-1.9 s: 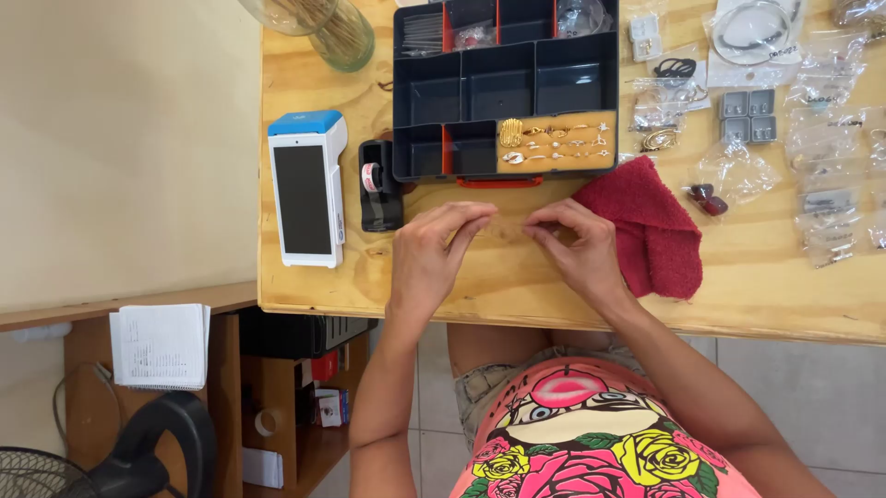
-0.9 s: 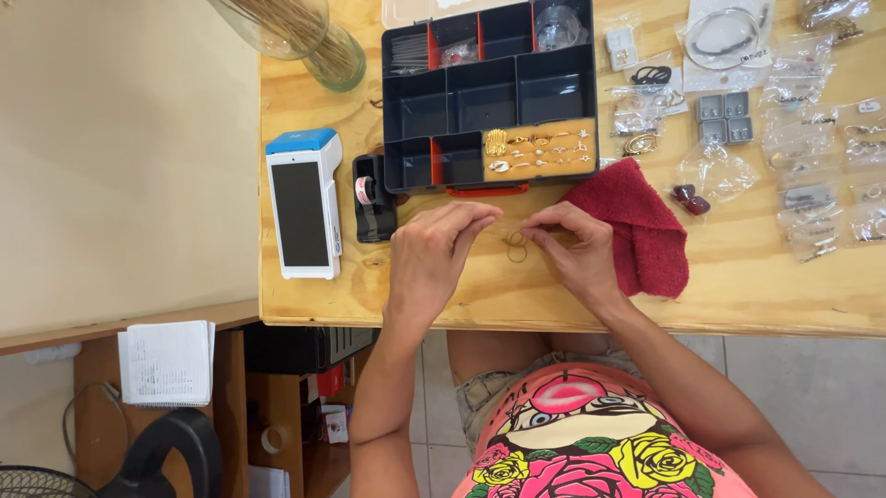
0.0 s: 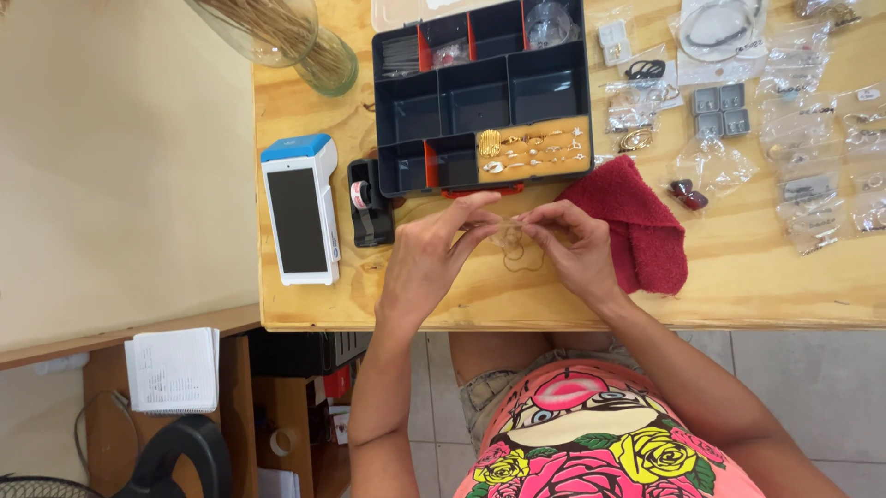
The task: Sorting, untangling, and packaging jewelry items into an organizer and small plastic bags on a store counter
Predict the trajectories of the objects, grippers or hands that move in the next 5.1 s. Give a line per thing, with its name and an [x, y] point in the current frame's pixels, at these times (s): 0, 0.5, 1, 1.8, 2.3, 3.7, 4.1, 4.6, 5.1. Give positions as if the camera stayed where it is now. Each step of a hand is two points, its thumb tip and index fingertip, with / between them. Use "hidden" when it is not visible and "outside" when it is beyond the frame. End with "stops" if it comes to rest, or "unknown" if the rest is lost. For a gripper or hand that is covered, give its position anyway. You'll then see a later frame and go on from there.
red cloth: [634, 223] [634, 223] [596, 205] [596, 199] [569, 186] [640, 217] [603, 224] [652, 226] [652, 226]
thin gold chain: [518, 249] [518, 241] [525, 246] [504, 286] [481, 333] [423, 289] [439, 290] [465, 290] [485, 273]
small clear plastic bag: [501, 231] [490, 108] stops
left hand: [497, 228]/[502, 199] [463, 107]/[477, 83] [498, 232]/[501, 213] [443, 364]/[444, 333] [475, 212]/[496, 209] unknown
right hand: [519, 227]/[523, 219] [571, 232]/[578, 204] [599, 224]/[621, 177] [615, 170]/[602, 138] [544, 225]/[525, 168] [629, 218]/[641, 225] [600, 242]/[601, 197] [535, 243]/[527, 239] [534, 268]/[532, 251]

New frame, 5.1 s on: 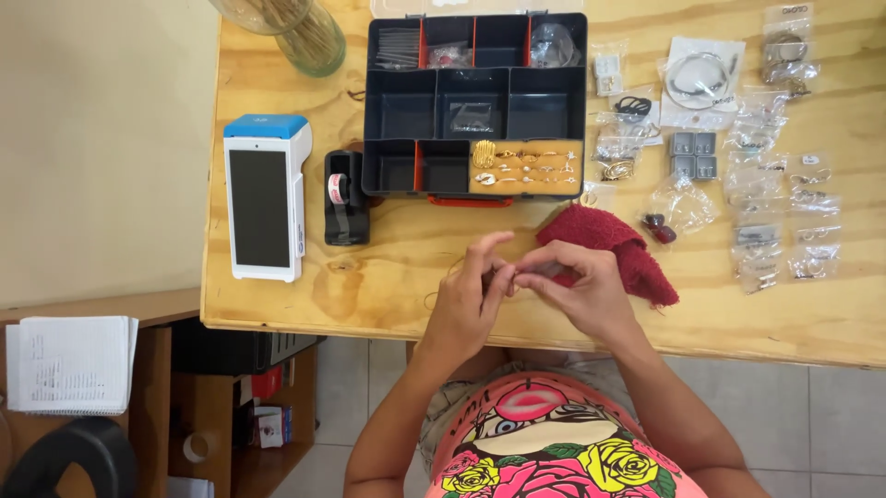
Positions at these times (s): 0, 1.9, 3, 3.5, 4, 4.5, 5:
thin gold chain: [464, 281] [511, 277] hidden hidden [463, 258] [475, 273] [509, 285]
left hand: [509, 268]/[510, 234] [487, 295]/[483, 289] [468, 277]/[474, 260] [467, 290]/[472, 271] [461, 271]/[468, 252] [472, 292]/[475, 278] [492, 310]/[499, 297]
right hand: [512, 279]/[512, 263] [542, 265]/[547, 270] [511, 315]/[517, 314] [495, 310]/[514, 312] [492, 291]/[497, 288] [501, 287]/[517, 293] [512, 272]/[519, 280]

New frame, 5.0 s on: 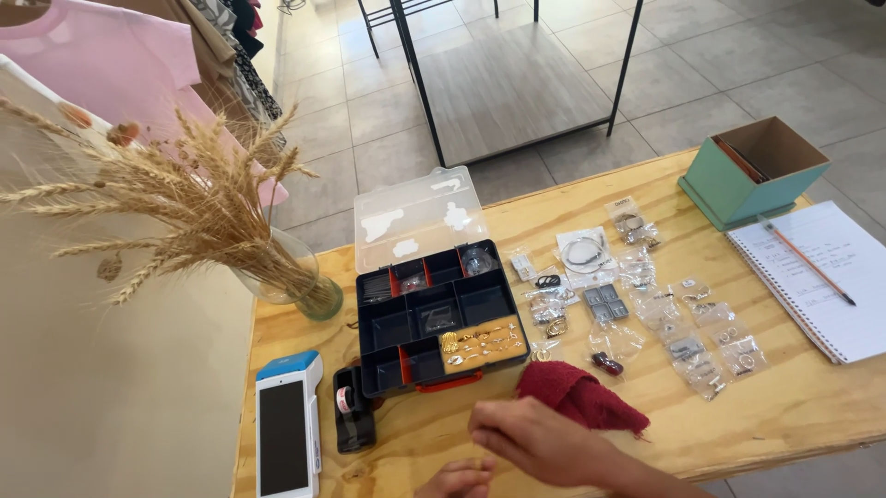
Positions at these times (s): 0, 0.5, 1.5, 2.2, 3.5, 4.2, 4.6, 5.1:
thin gold chain: [486, 455] [492, 462] [489, 463] [530, 431] [492, 469] [514, 454] [503, 471] [509, 439]
small clear plastic bag: [438, 318] [438, 318] [438, 318] [438, 318] [467, 396] [483, 421] [483, 431] [470, 394]
left hand: [485, 489]/[485, 473] [496, 484]/[496, 475] [493, 473]/[485, 473] [461, 387]/[462, 381] [453, 394]/[432, 401] [474, 417]/[472, 410] [479, 416]/[474, 415] [459, 407]/[477, 397]
right hand: [476, 440]/[486, 446] [486, 445]/[498, 451] [490, 471]/[490, 460] [533, 433]/[533, 422] [497, 466]/[495, 462] [515, 453]/[515, 444] [507, 464]/[501, 459] [512, 430]/[512, 426]

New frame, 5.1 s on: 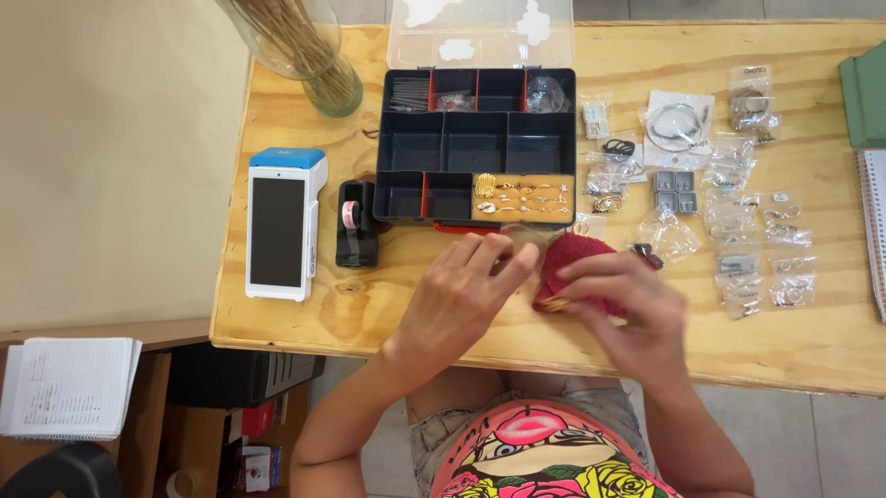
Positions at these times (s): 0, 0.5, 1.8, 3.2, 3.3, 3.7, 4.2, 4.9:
thin gold chain: [552, 303] [527, 239] [512, 214] [569, 277] [561, 274] [539, 229] [690, 204] [815, 183]
small clear plastic bag: [526, 246] [520, 248] [509, 216] [567, 274] [560, 277] [536, 266] [595, 255] [812, 185]
left hand: [508, 256]/[530, 251] [502, 257]/[519, 249] [501, 229]/[503, 221] [541, 263]/[551, 277] [533, 260]/[546, 280] [503, 238]/[519, 249] [583, 279]/[592, 240] [571, 293]/[575, 286]
right hand: [558, 295]/[561, 291] [543, 230]/[544, 223] [559, 200]/[523, 167] [570, 216]/[514, 231] [580, 242]/[520, 244] [574, 265]/[537, 219] [592, 272]/[613, 249] [837, 168]/[837, 172]

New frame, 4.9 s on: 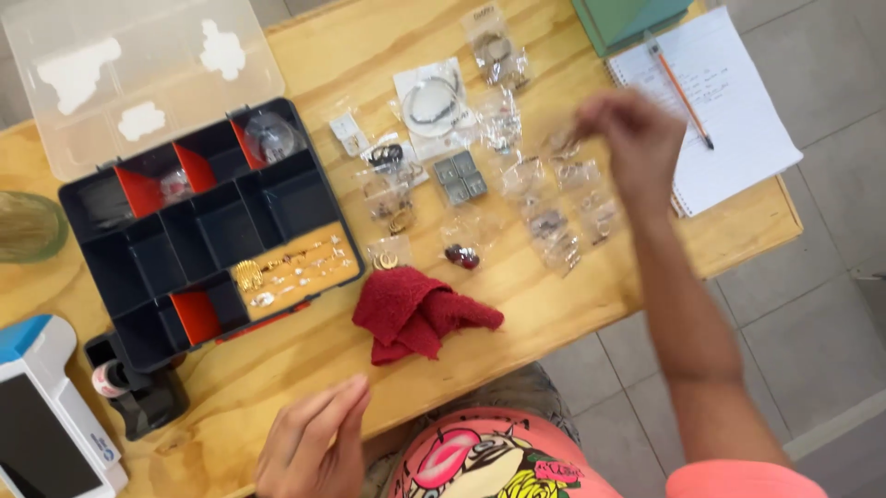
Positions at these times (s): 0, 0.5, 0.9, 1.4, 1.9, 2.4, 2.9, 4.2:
thin gold chain: [562, 141] [538, 90] [532, 96] [523, 106] stops
small clear plastic bag: [562, 141] [536, 90] [531, 95] [524, 102] stops
small clear plastic bag: [174, 183] [174, 183] [174, 183] [159, 175] [140, 167] [282, 383] [287, 386] [268, 423]
silver necklace with pendant: hidden hidden hidden hidden hidden [285, 381] [295, 383] [293, 423]
left hand: [369, 386]/[365, 382] [367, 395]/[366, 391] [322, 390]/[323, 384] [321, 412]/[330, 404] [296, 408]/[311, 401] [220, 431]/[211, 422] [308, 393]/[277, 373] [263, 436]/[255, 433]
right hand: [577, 113]/[580, 116] [539, 70]/[546, 63] [325, 134]/[319, 126] [198, 176]/[208, 158] [158, 161]/[164, 158] [313, 380]/[285, 372] [364, 369]/[347, 340] [326, 384]/[317, 375]

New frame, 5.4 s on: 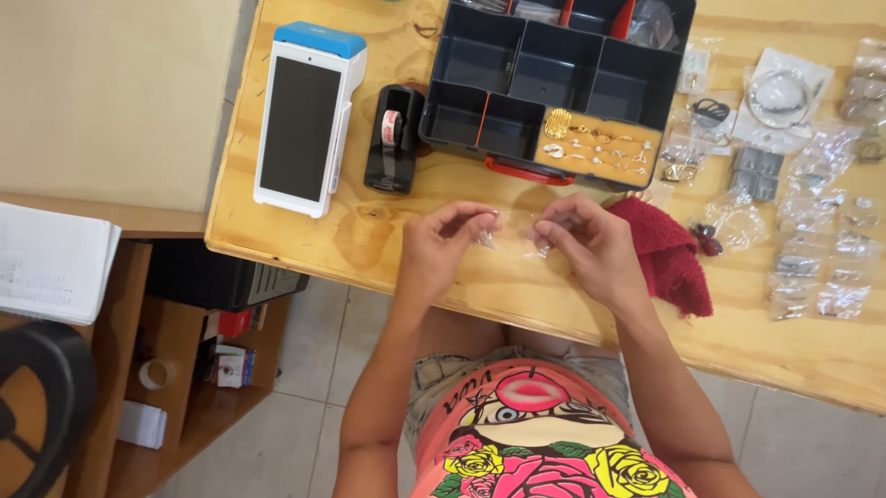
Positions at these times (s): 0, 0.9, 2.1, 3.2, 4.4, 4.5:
small clear plastic bag: [523, 235] [516, 220] [552, 83] stops
silver necklace with pendant: [486, 238] [504, 226] [492, 223] [545, 252] [524, 272] [540, 251]
left hand: [497, 219]/[500, 213] [514, 206]/[509, 205] [456, 226]/[459, 221] [540, 266]/[528, 237] [526, 230]/[542, 231] [511, 220]/[525, 223]
right hand: [541, 229]/[541, 222] [523, 221]/[530, 210] [495, 238]/[504, 217] [554, 249]/[552, 232] [546, 279]/[541, 266] [575, 256]/[559, 255]

